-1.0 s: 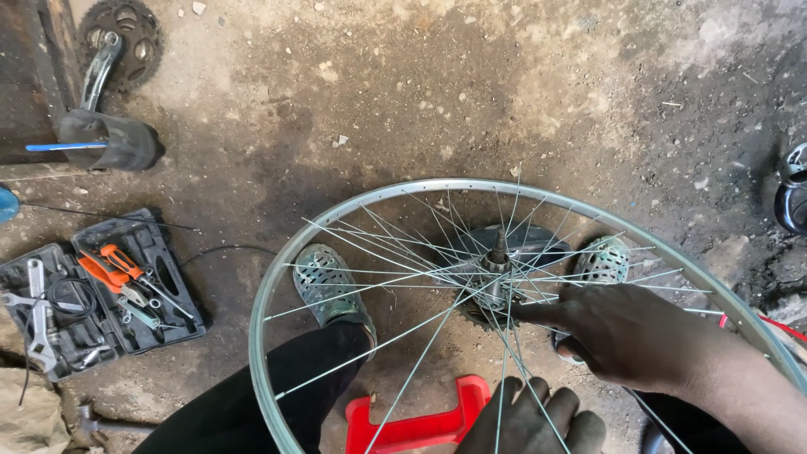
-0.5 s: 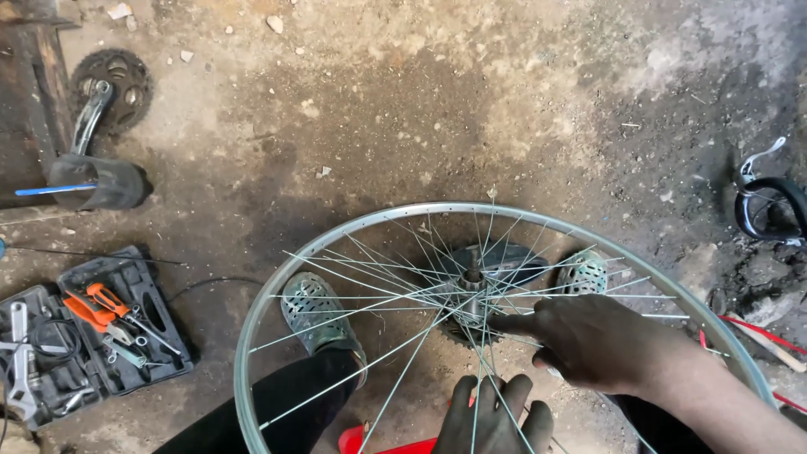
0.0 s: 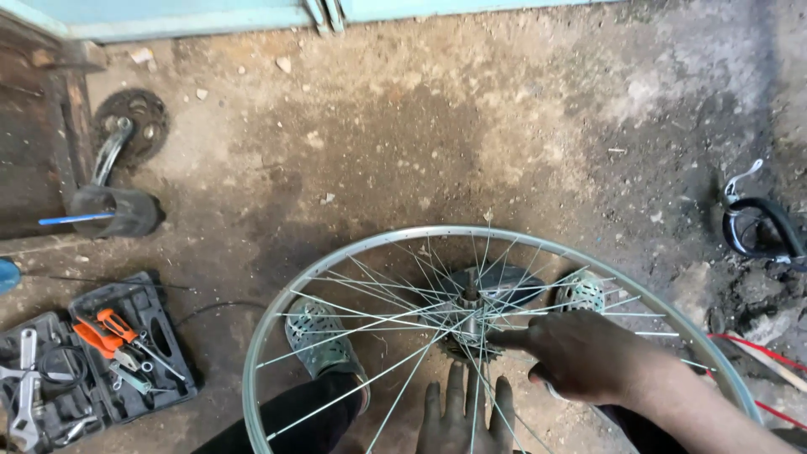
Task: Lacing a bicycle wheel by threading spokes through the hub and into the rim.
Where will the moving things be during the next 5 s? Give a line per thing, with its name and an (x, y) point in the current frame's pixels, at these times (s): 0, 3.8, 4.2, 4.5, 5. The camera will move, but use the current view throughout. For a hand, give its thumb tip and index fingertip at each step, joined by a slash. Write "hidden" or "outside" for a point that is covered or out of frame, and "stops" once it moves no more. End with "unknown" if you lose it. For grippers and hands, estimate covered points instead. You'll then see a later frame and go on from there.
right hand: (534, 378)/(484, 335) (540, 390)/(503, 357) (541, 387)/(505, 357) (544, 383)/(501, 348) (568, 360)/(533, 353)

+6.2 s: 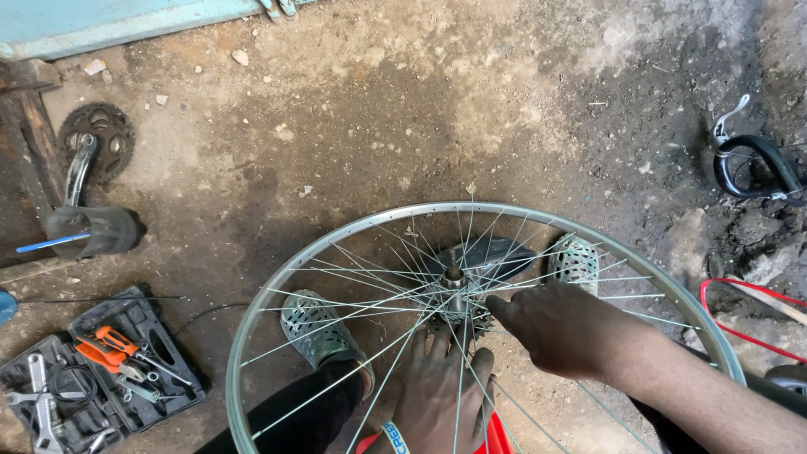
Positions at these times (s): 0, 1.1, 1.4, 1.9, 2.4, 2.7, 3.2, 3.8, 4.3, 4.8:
silver spoked bicycle wheel without tire: (463, 317) (461, 318) (462, 317) (462, 317) (461, 317) (460, 316) (461, 308) (429, 193) (411, 152) (412, 150)
left hand: (492, 393)/(488, 355) (513, 391)/(490, 364) (503, 392)/(491, 360) (500, 394)/(489, 363) (498, 392)/(489, 360) (499, 389)/(489, 356) (489, 343)/(481, 317) (443, 204)/(455, 201) (411, 158)/(432, 162) (398, 169)/(418, 172)
right hand: (542, 325)/(510, 319) (544, 327)/(513, 322) (542, 323)/(515, 321) (543, 325)/(515, 321) (540, 323)/(514, 320) (543, 325)/(516, 322) (637, 175)/(608, 141) (601, 276)/(631, 251) (463, 296)/(452, 292) (455, 288)/(452, 287)

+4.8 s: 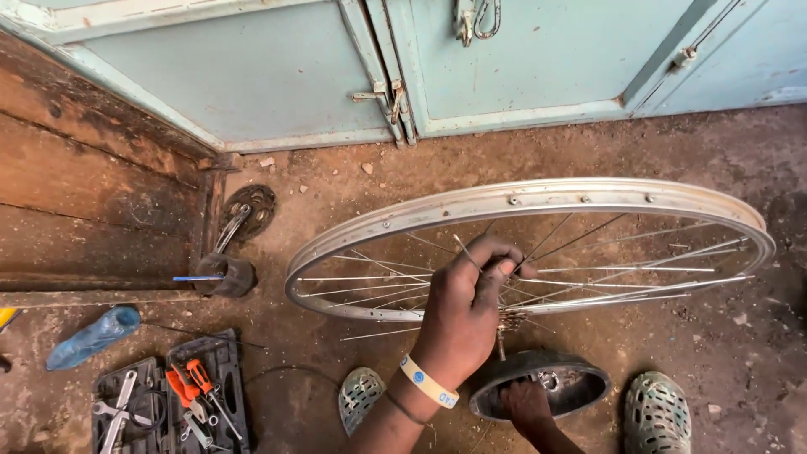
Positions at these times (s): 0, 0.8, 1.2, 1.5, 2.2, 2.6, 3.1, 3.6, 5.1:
silver spoked bicycle wheel without tire: (520, 252) (526, 261) (541, 288) (544, 291) (515, 332) (531, 334) (523, 328) (515, 350) (516, 361)
small metal spoke nipple: hidden hidden hidden hidden (625, 374) (674, 360) (710, 279) (707, 274) hidden
left hand: (506, 264)/(522, 269) (516, 279)/(531, 283) (528, 304)/(543, 307) (531, 307)/(544, 309) (554, 332)/(566, 342) (579, 339)/(590, 344) (565, 317)/(580, 315) (562, 333)/(578, 317) (604, 341)/(610, 314)
right hand: (516, 407)/(513, 405) (509, 395)/(512, 383) (511, 392)/(506, 383) (495, 394)/(503, 391) (635, 389)/(619, 376) (671, 357)/(673, 345) (714, 275)/(712, 276) (709, 269)/(710, 273) (617, 326)/(571, 318)

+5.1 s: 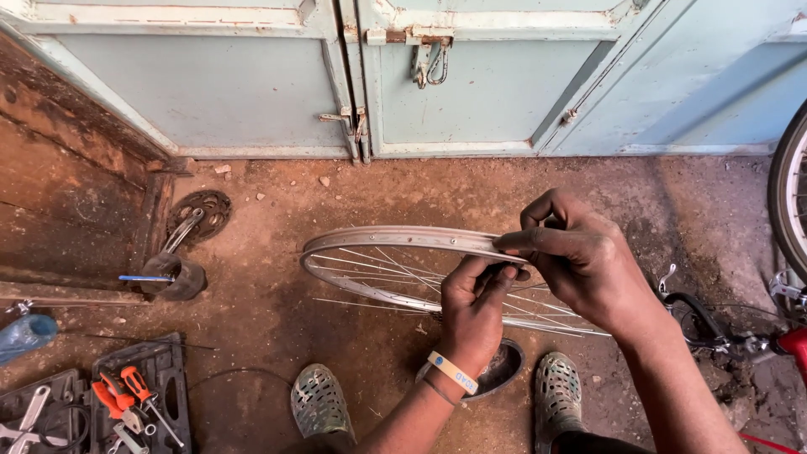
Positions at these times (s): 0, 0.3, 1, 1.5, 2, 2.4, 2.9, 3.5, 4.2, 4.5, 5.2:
silver spoked bicycle wheel without tire: (467, 280) (460, 283) (467, 278) (472, 276) (473, 275) (473, 274) (473, 274) (474, 276) (481, 276) (489, 279) (490, 272)
left hand: (516, 268)/(519, 253) (524, 275)/(526, 269) (519, 271)/(520, 257) (510, 265)/(512, 257) (503, 264)/(501, 260) (509, 264)/(508, 255) (504, 262)/(501, 259) (504, 261)/(503, 260) (507, 264)/(504, 261) (518, 271)/(516, 266) (498, 260)/(498, 245)
right hand: (521, 245)/(498, 242) (520, 248)/(490, 251) (530, 244)/(498, 244) (530, 245)/(505, 248) (520, 248)/(494, 245) (522, 246)/(498, 244) (521, 247)/(495, 246) (521, 247)/(497, 245) (519, 253)/(507, 249) (527, 260)/(511, 256) (524, 242)/(509, 233)

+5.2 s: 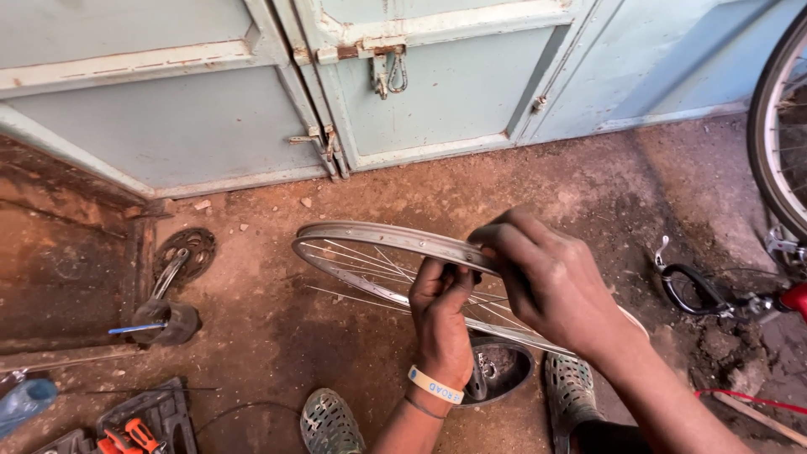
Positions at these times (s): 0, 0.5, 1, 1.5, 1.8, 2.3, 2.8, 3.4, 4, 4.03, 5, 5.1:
silver spoked bicycle wheel without tire: (464, 285) (466, 273) (463, 264) (459, 264) (458, 264) (460, 266) stops
left hand: (474, 270)/(471, 254) (478, 270)/(482, 259) (482, 261)/(484, 249) (472, 263)/(476, 247) (474, 261)/(483, 256) (471, 262)/(478, 253) (476, 269)/(481, 256) (486, 275)/(493, 263) stops
right hand: (491, 252)/(476, 245) (491, 243)/(518, 258) (499, 238)/(510, 240) (490, 266)/(479, 248) (485, 266)/(480, 247) (489, 268)/(490, 242) (491, 268)/(493, 243) (514, 220)/(528, 241) (517, 219)/(535, 250) stops

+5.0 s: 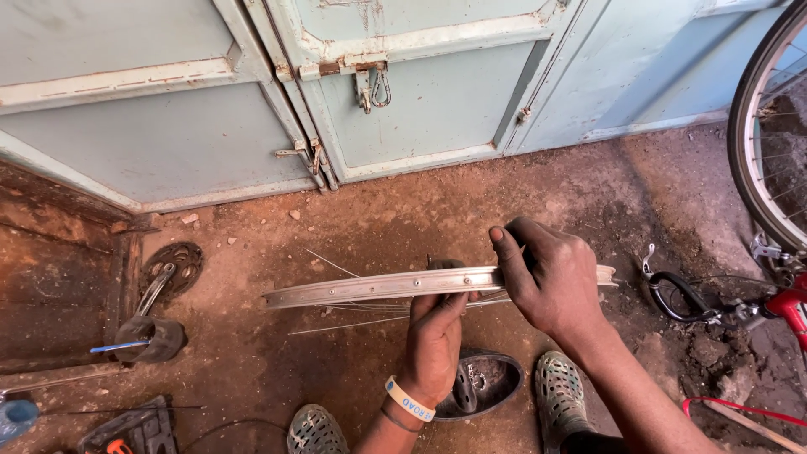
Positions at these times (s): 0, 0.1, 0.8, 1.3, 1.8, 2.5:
silver spoked bicycle wheel without tire: (438, 286) (439, 286) (438, 288) (438, 281) (424, 275) (427, 269)
left hand: (464, 287)/(468, 276) (466, 289)/(469, 278) (466, 288)/(473, 281) (459, 281)/(467, 269) (436, 273)/(443, 260) (442, 269)/(458, 273)
right hand: (496, 234)/(516, 263) (494, 236)/(515, 263) (496, 234)/(517, 263) (504, 228)/(509, 237) (531, 216)/(525, 248) (537, 209)/(532, 253)

